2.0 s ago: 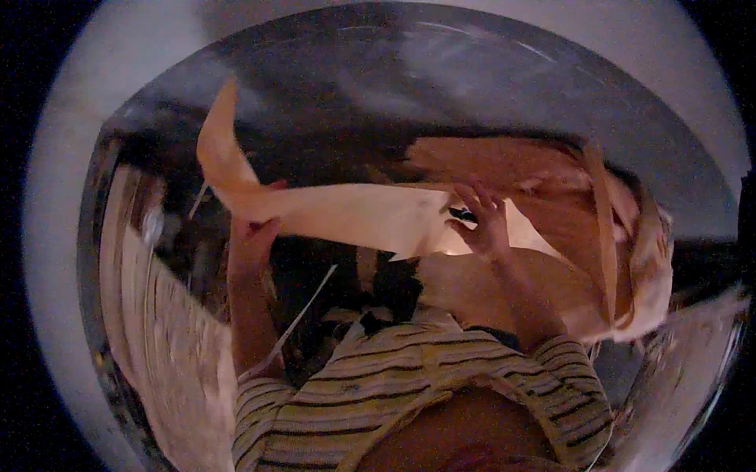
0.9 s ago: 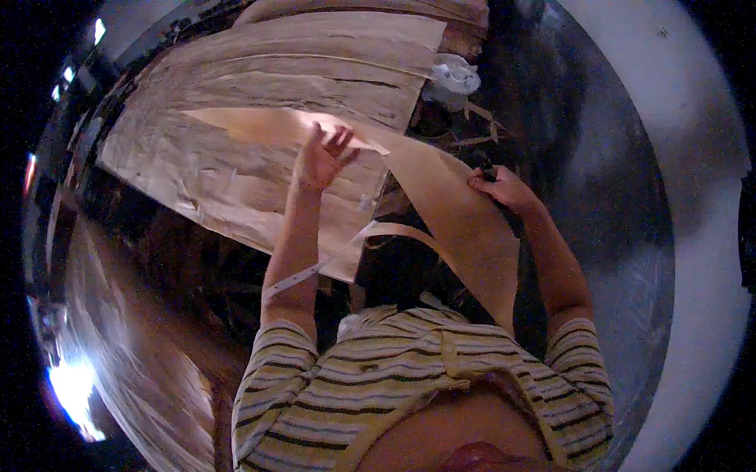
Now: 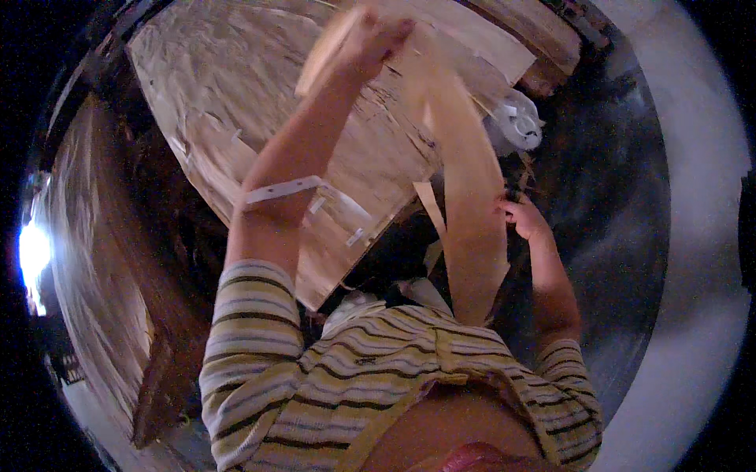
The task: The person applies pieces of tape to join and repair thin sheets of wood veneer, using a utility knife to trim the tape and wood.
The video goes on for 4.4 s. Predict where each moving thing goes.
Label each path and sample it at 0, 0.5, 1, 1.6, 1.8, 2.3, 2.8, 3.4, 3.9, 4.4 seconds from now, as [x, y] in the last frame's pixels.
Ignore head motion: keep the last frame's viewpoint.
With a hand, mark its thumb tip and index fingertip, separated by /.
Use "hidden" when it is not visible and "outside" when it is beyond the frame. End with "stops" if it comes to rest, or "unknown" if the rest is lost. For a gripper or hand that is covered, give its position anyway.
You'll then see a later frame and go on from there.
pale wood veneer sheet: [449, 118] [384, 130] [335, 140] [391, 107] [404, 97] [411, 51] [431, 77] [347, 145] [307, 324] [335, 458]
black utility knife: [471, 189] [463, 158] [470, 145] [476, 131] [485, 124] [510, 97] [515, 106] [438, 154] [347, 314] [357, 451]
long white tape strip: [301, 186] [304, 212] [301, 237] [318, 176] [308, 144] [336, 186] [347, 184] [372, 276] [492, 359] [480, 437]
left hand: [411, 30]/[406, 36] [323, 111]/[320, 112] [301, 127]/[300, 127] [337, 81]/[330, 81] [346, 47]/[347, 50] [346, 95]/[335, 86] [368, 79]/[357, 71] [344, 157]/[343, 154] [378, 371]/[367, 385] [375, 449]/[363, 450]
right hand: [500, 201]/[500, 197] [456, 169]/[458, 169] [450, 199]/[424, 184] [471, 135]/[471, 133] [479, 133]/[478, 133] [503, 102]/[494, 103] [503, 116]/[502, 117] [432, 175]/[432, 170] [360, 323]/[356, 324] [368, 455]/[361, 453]

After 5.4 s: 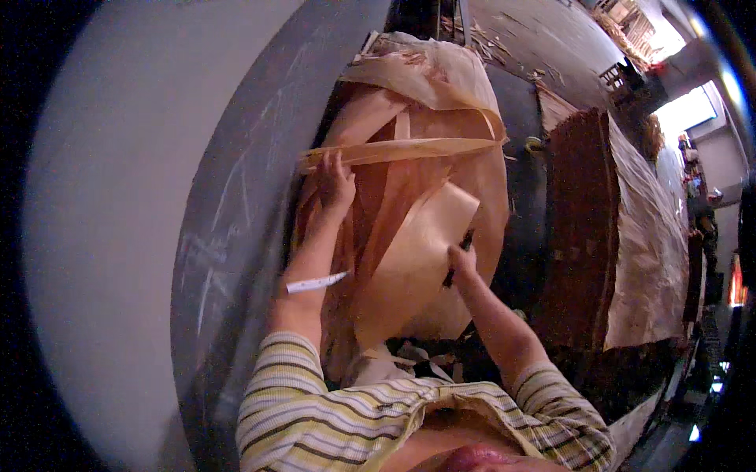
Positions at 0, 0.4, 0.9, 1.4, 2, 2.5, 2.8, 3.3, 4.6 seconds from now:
pale wood veneer sheet: [413, 254] [421, 226] [440, 240] stops
reddish wood veneer sheet: [354, 130] [354, 130] [343, 158] [505, 391] [508, 298] [451, 236] [462, 241] [491, 236] [551, 361]
black utility knife: [458, 257] [468, 231] [476, 261] [532, 209] [658, 200] [650, 157] [632, 139] [642, 175] hidden
long white tape strip: [315, 283] [304, 337] [313, 336] [326, 372] [366, 461] [246, 445] [278, 406] [262, 390] [239, 348]
narrow pale veneer strip: [402, 149] [430, 87] stops
left hand: [348, 172]/[335, 154] [403, 229]/[400, 216] [334, 205]/[329, 204] [435, 363]/[430, 344] [655, 286]/[695, 228] unknown
right hand: [450, 243]/[453, 240] [452, 233]/[466, 223] [460, 258]/[465, 254] [497, 239]/[497, 201] [642, 203]/[668, 166] [637, 141]/[641, 125] [621, 120]/[622, 102] [639, 149]/[634, 145] [653, 275]/[643, 253]

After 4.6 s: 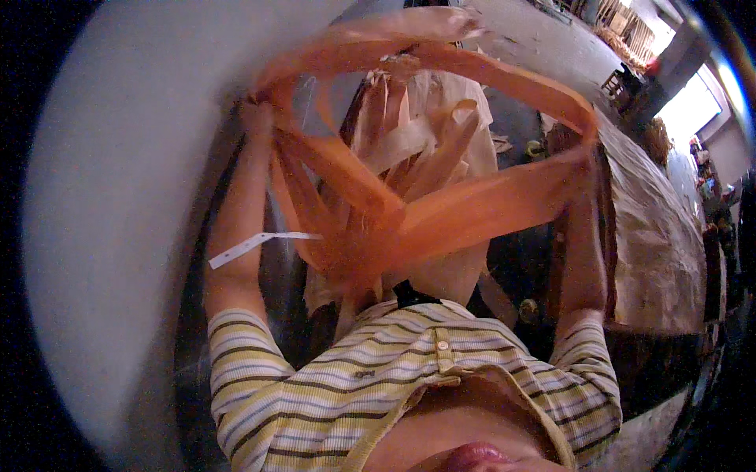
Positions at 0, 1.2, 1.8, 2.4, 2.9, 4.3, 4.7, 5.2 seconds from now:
reddish wood veneer sheet: [496, 201] [652, 415] hidden [668, 335] outside [570, 458] [556, 469] outside
black utility knife: hidden hidden hidden [519, 371] outside [500, 448] outside outside
long white tape strip: [254, 242] [357, 319] [472, 261] [640, 172] [650, 367] [564, 388] [550, 393] [559, 384]
left hand: [278, 98]/[269, 93] [421, 293]/[428, 285] [575, 402]/[579, 403] [700, 290]/[700, 300] [659, 457]/[655, 465] [554, 456]/[551, 453] [534, 466]/[527, 467] [546, 451]/[542, 452]

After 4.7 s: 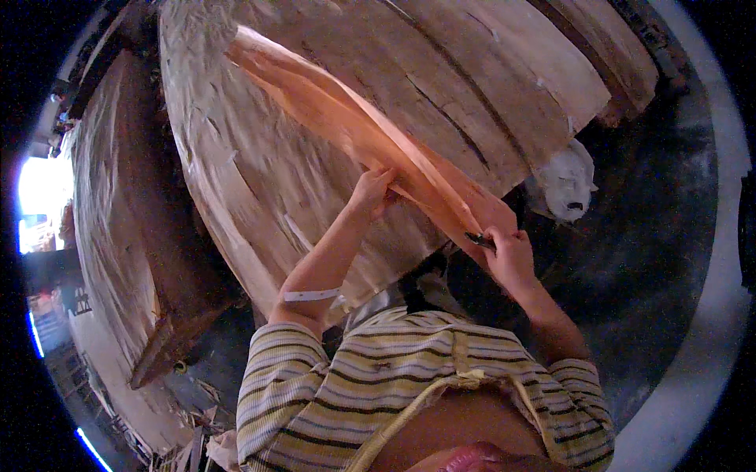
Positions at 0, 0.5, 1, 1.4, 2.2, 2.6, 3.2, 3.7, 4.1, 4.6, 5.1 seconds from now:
reddish wood veneer sheet: [372, 142] [434, 174] [416, 161] [414, 157] [413, 142] [418, 141] [420, 141] [424, 137] [417, 132] [409, 120] [409, 120]
black utility knife: [481, 241] [542, 161] [512, 164] [506, 146] [435, 128] stops
long white tape strip: [311, 295] [302, 285] [306, 291] [315, 294] [364, 287] [451, 224] [502, 209] [494, 226] [488, 260] [481, 272] [411, 296]
ragged reddish veneer offcut: hidden hidden hidden hidden hidden hidden hidden [463, 282] [450, 271] [440, 270] [409, 304]
left hand: [394, 165]/[401, 165] [363, 160]/[369, 160] [368, 169]/[368, 170] [360, 176]/[364, 179] [358, 167]/[355, 161] [497, 190]/[507, 172] [489, 190]/[500, 174] [501, 189]/[515, 173] [463, 216]/[472, 195] [460, 215]/[467, 195] [462, 209]/[468, 190]
right hand: [488, 244]/[491, 231] [526, 173]/[535, 169] [495, 172]/[504, 161] [490, 159]/[495, 151] [442, 173]/[448, 155] [511, 191]/[510, 192] [505, 204]/[496, 194] [502, 228]/[498, 225] [465, 235]/[468, 228] [457, 268]/[478, 240] [387, 296]/[380, 290]

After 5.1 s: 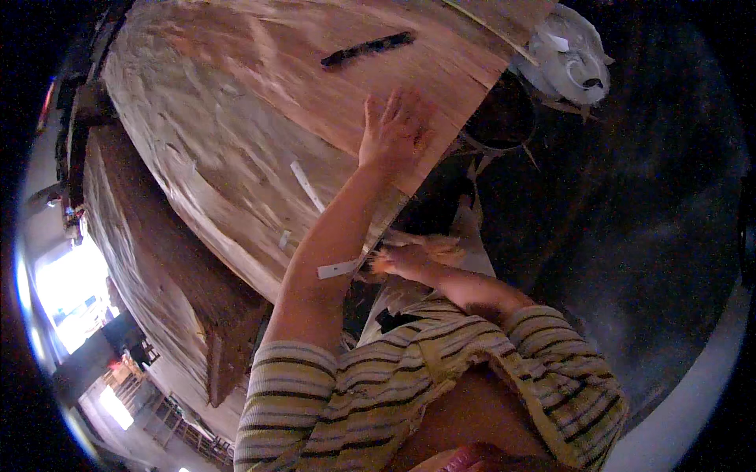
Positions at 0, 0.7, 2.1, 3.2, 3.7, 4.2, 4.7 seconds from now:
reddish wood veneer sheet: [343, 65] [343, 65] [343, 65] [343, 65] [343, 65] [312, 60] [286, 67]
black utility knife: [367, 50] [367, 50] [367, 50] [367, 50] [348, 55] [445, 40] outside
long white tape strip: [338, 269] hidden [446, 111] [417, 102] [417, 102] [408, 136] hidden
short white tape piece: hidden hidden hidden [429, 204] [391, 112] [394, 129] hidden
ragged reddish veneer offcut: [425, 250] hidden [476, 176] stops
left hand: [428, 130]/[430, 104] [399, 103]/[395, 76] [390, 179]/[386, 187] [412, 204]/[413, 204] [390, 128]/[380, 125] [350, 148]/[336, 144] [286, 98]/[302, 99]
right hand: [385, 252]/[379, 247] [336, 284]/[329, 283] [473, 64]/[473, 46] [366, 155]/[350, 127] [373, 48]/[363, 35] [436, 50]/[444, 29] outside

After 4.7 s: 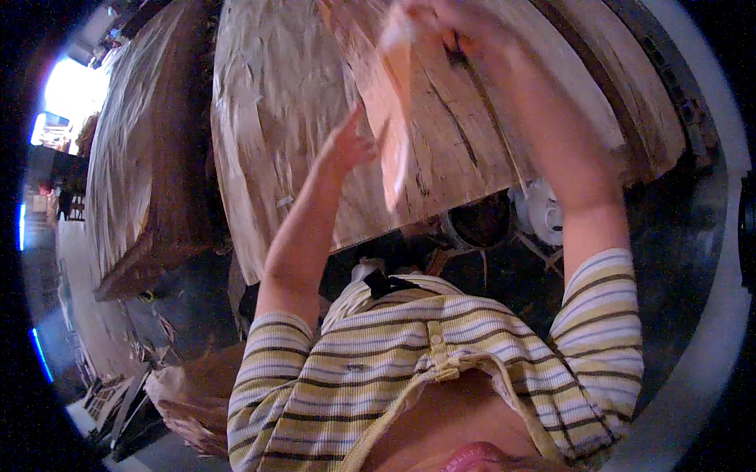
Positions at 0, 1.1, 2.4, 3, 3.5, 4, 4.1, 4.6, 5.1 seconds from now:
reddish wood veneer sheet: [387, 100] [426, 109] [405, 126] [405, 113] [395, 85] stops
black utility knife: [455, 50] [514, 179] [492, 157] [476, 123] [394, 100] [364, 46] [362, 45] [366, 91] [375, 154]
long white tape strip: hidden [445, 201] [443, 181] [425, 171] [400, 169] stops
short white tape piece: hidden [420, 193] [406, 177] [400, 168] [389, 159] stops
left hand: [365, 117]/[370, 125] [385, 101]/[380, 101] [342, 103]/[339, 98] [359, 113]/[362, 100] [337, 41]/[340, 33] [332, 32]/[338, 18] [334, 31]/[339, 18] [336, 32]/[337, 25] [370, 77]/[370, 53]
right hand: [440, 36]/[434, 41] [499, 189]/[507, 178] [481, 165]/[496, 159] [464, 126]/[471, 131] [388, 89]/[388, 99] [356, 38]/[356, 46] [350, 37]/[355, 41] [364, 90]/[370, 92] [373, 163]/[381, 156]

